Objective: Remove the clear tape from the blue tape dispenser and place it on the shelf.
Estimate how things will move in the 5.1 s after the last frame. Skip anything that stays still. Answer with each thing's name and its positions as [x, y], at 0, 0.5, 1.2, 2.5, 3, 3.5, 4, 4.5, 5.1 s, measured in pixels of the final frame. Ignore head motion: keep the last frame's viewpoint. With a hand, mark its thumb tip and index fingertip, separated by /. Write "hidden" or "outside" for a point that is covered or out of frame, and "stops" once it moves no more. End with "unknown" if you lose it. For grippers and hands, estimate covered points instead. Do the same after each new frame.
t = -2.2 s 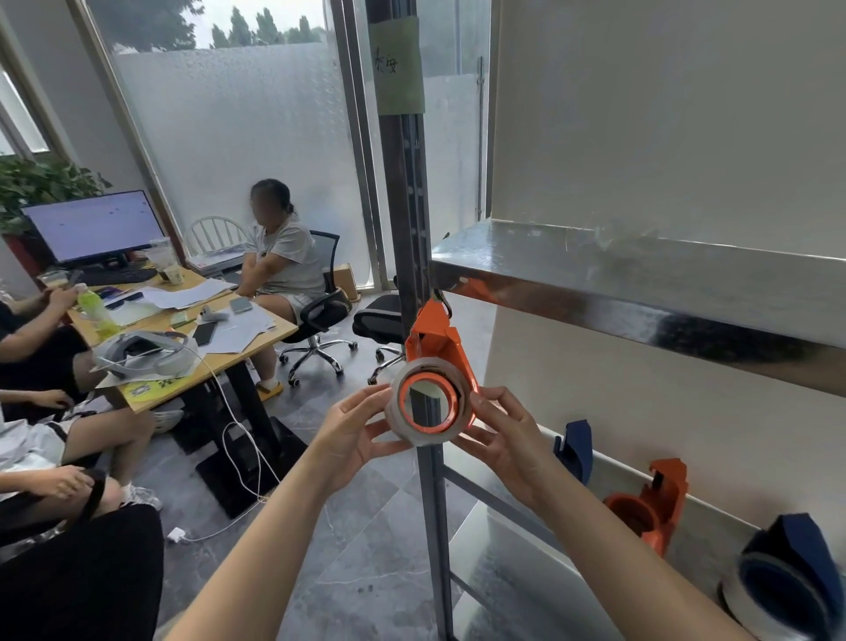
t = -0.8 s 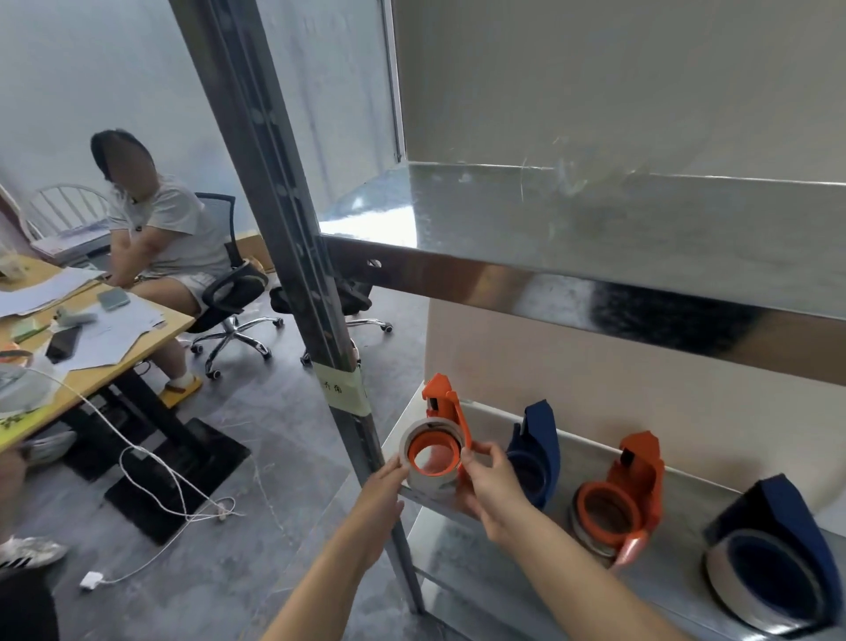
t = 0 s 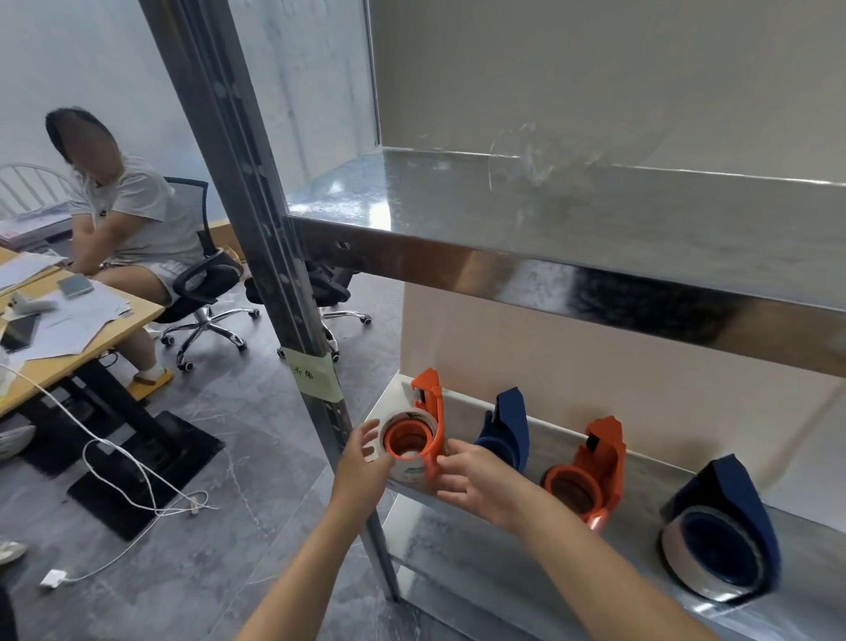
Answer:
blue tape dispenser: [504, 434] [504, 434] [499, 454] [485, 446] stops
thin clear tape roll: [492, 472] [492, 472] [485, 483] [582, 450] outside hidden hidden hidden hidden
left hand: [392, 455]/[384, 420] [463, 498]/[495, 462] [497, 498]/[472, 485] [546, 446]/[529, 417] [806, 544]/[804, 505] outside unknown
right hand: [433, 463]/[419, 448] [514, 449]/[527, 425] [534, 450]/[516, 413] [600, 439]/[588, 433] outside unknown

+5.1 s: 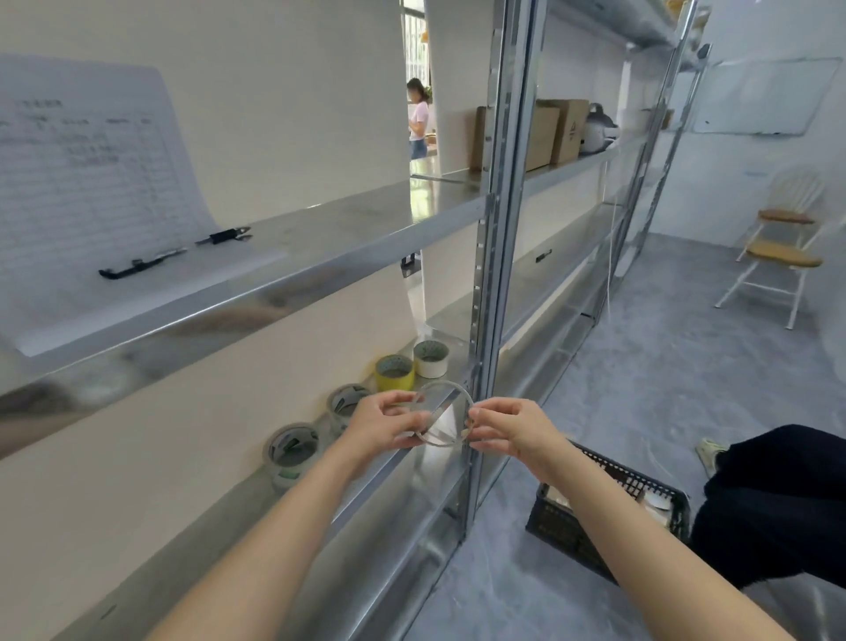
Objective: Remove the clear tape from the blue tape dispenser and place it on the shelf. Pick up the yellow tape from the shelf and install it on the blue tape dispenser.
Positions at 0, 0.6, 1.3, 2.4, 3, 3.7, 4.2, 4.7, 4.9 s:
thin clear tape roll: [442, 414] [436, 347] [416, 369] [402, 392] hidden hidden hidden hidden hidden
yellow tape roll: [394, 373] [393, 373] [370, 349] [107, 534] hidden hidden hidden hidden hidden
left hand: [431, 420]/[421, 403] [401, 372]/[384, 354] [389, 331]/[366, 339] [126, 570]/[73, 516] unknown
right hand: [468, 415]/[466, 418] [448, 354]/[448, 359] [425, 375]/[431, 379] [131, 533]/[132, 533] unknown

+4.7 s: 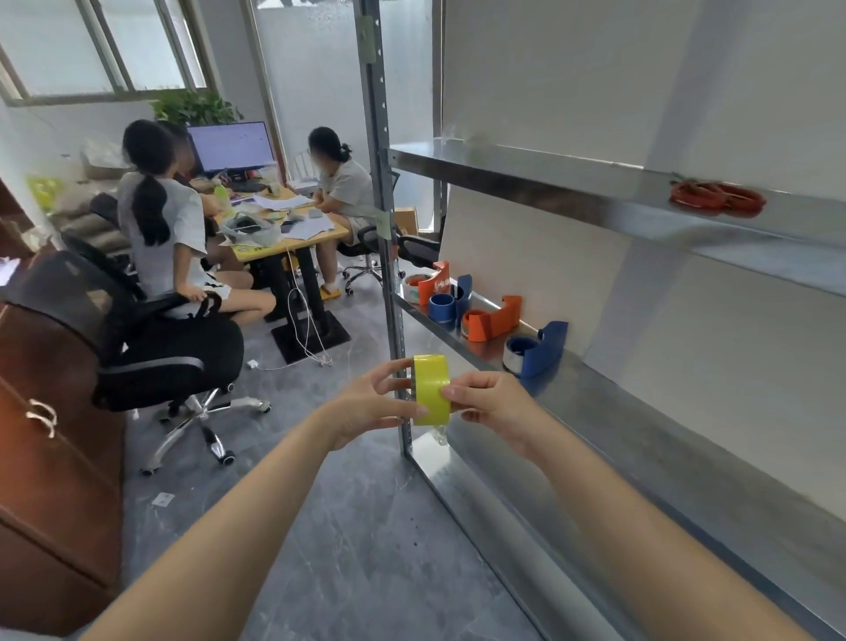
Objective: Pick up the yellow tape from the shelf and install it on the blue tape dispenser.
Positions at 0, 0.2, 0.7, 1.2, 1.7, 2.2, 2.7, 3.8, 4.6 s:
blue tape dispenser: [449, 304] [449, 304] [449, 304] [449, 304] [449, 304] [449, 304] [449, 304] [461, 301] [438, 268]
yellow tape roll: [431, 390] [432, 364] [433, 287] [435, 276] [430, 256] [438, 288] [440, 289] [446, 300] [422, 273]
left hand: [427, 413]/[421, 363] [429, 383]/[427, 342] [430, 299]/[432, 279] [431, 280]/[438, 264] [424, 241]/[437, 259] [424, 278]/[426, 284] [429, 286]/[435, 283] [423, 295]/[438, 293] [436, 268]/[447, 271]
right hand: [439, 389]/[440, 394] [441, 365]/[441, 368] [440, 286]/[443, 287] [441, 272]/[442, 274] [438, 259]/[443, 256] [452, 288]/[453, 292] [463, 291]/[465, 285] [463, 300]/[464, 306] [442, 275]/[440, 281]

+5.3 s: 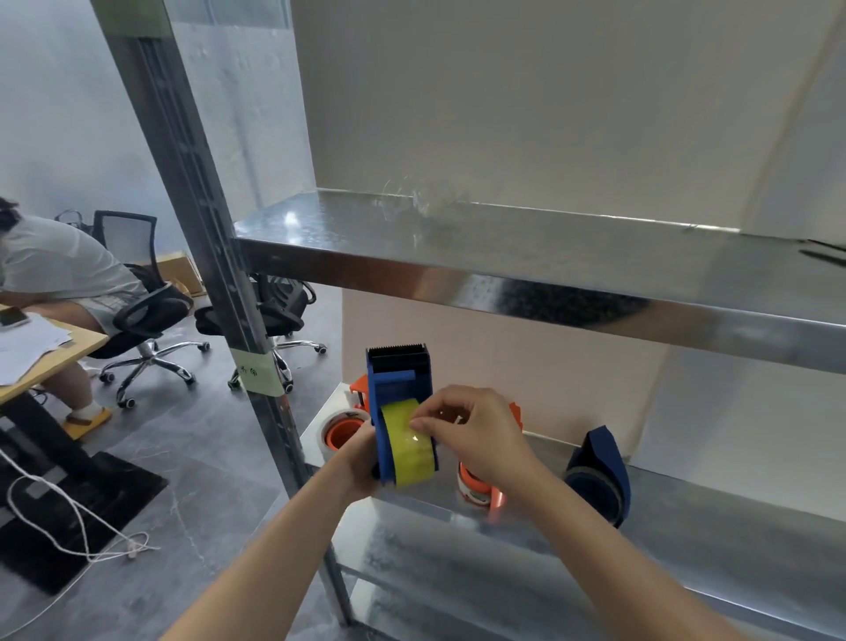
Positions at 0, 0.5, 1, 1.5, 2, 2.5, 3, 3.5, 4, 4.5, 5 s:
blue tape dispenser: [400, 407] [419, 398] [418, 403] [381, 422] [352, 416] [348, 410] [369, 404] [360, 381] [343, 404] [352, 405] [359, 409]
yellow tape roll: [407, 443] [415, 442] [416, 447] [384, 473] [354, 468] [360, 459] [369, 456] [366, 425] [344, 450] [351, 454] [362, 462]
left hand: [414, 415]/[428, 427] [444, 410]/[451, 409] [438, 417]/[449, 422] [392, 437]/[406, 448] [358, 427]/[383, 434] [361, 421]/[381, 436] [368, 406]/[393, 421] [367, 384]/[383, 410] [358, 411]/[375, 422] [358, 409]/[381, 416] [354, 411]/[385, 414]
right hand: [411, 424]/[411, 421] [423, 381]/[426, 392] [442, 378]/[433, 384] [405, 398]/[404, 402] [368, 391]/[362, 383] [369, 391]/[367, 397] [360, 406]/[366, 415] [333, 368]/[344, 379] [369, 340]/[391, 336] [378, 368]/[410, 357] [378, 367]/[398, 363]

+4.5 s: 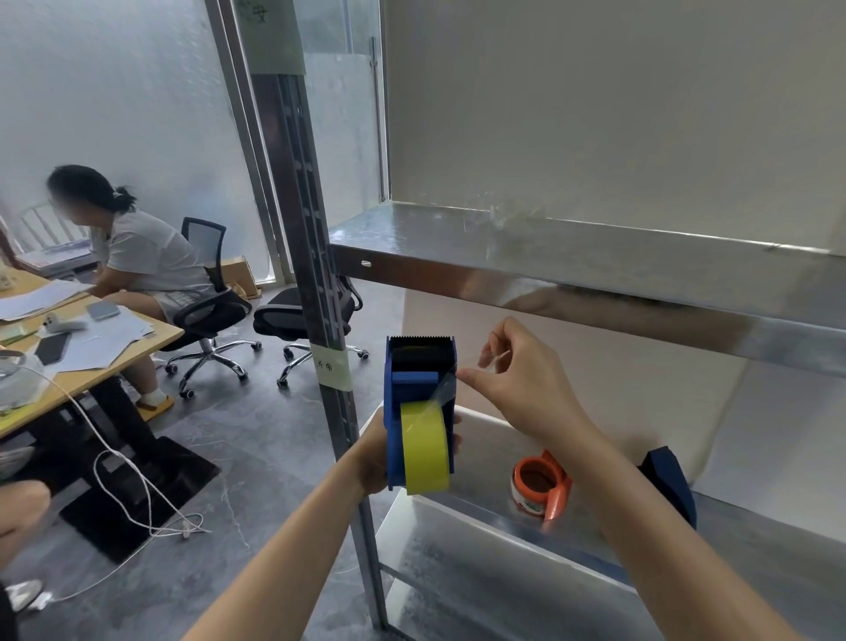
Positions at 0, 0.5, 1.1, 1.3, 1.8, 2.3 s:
blue tape dispenser: [420, 403] [426, 408] [415, 417] [412, 419] [432, 412] [443, 409]
yellow tape roll: [424, 447] [433, 455] [420, 463] [414, 466] [437, 460] [452, 457]
left hand: [433, 405]/[452, 414] [430, 407]/[453, 413] [423, 427]/[442, 435] [425, 431]/[440, 434] [440, 419]/[456, 434] [440, 398]/[446, 416]
right hand: [456, 367]/[487, 359] [457, 367]/[479, 363] [439, 378]/[479, 361] [437, 413]/[482, 375] [443, 384]/[477, 364] [459, 376]/[495, 351]

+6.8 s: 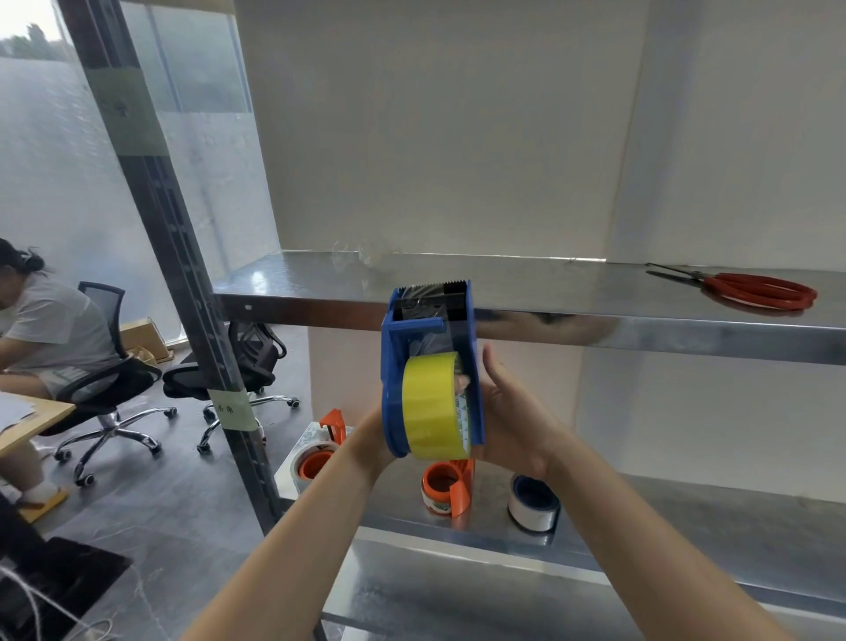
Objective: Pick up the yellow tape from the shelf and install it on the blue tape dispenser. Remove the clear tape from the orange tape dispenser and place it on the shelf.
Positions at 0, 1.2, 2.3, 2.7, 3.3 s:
blue tape dispenser: [431, 365] [381, 408] [384, 447] [385, 459] [379, 451]
yellow tape roll: [435, 406] [379, 433] [376, 465] [380, 476] [373, 466]
left hand: [416, 396]/[434, 405] [361, 422]/[355, 406] [354, 461]/[360, 462] [356, 507]/[368, 481] [401, 491]/[420, 476]
right hand: [480, 347]/[419, 371] [406, 395]/[389, 400] [397, 448]/[397, 457] [394, 473]/[400, 467] [447, 449]/[447, 456]

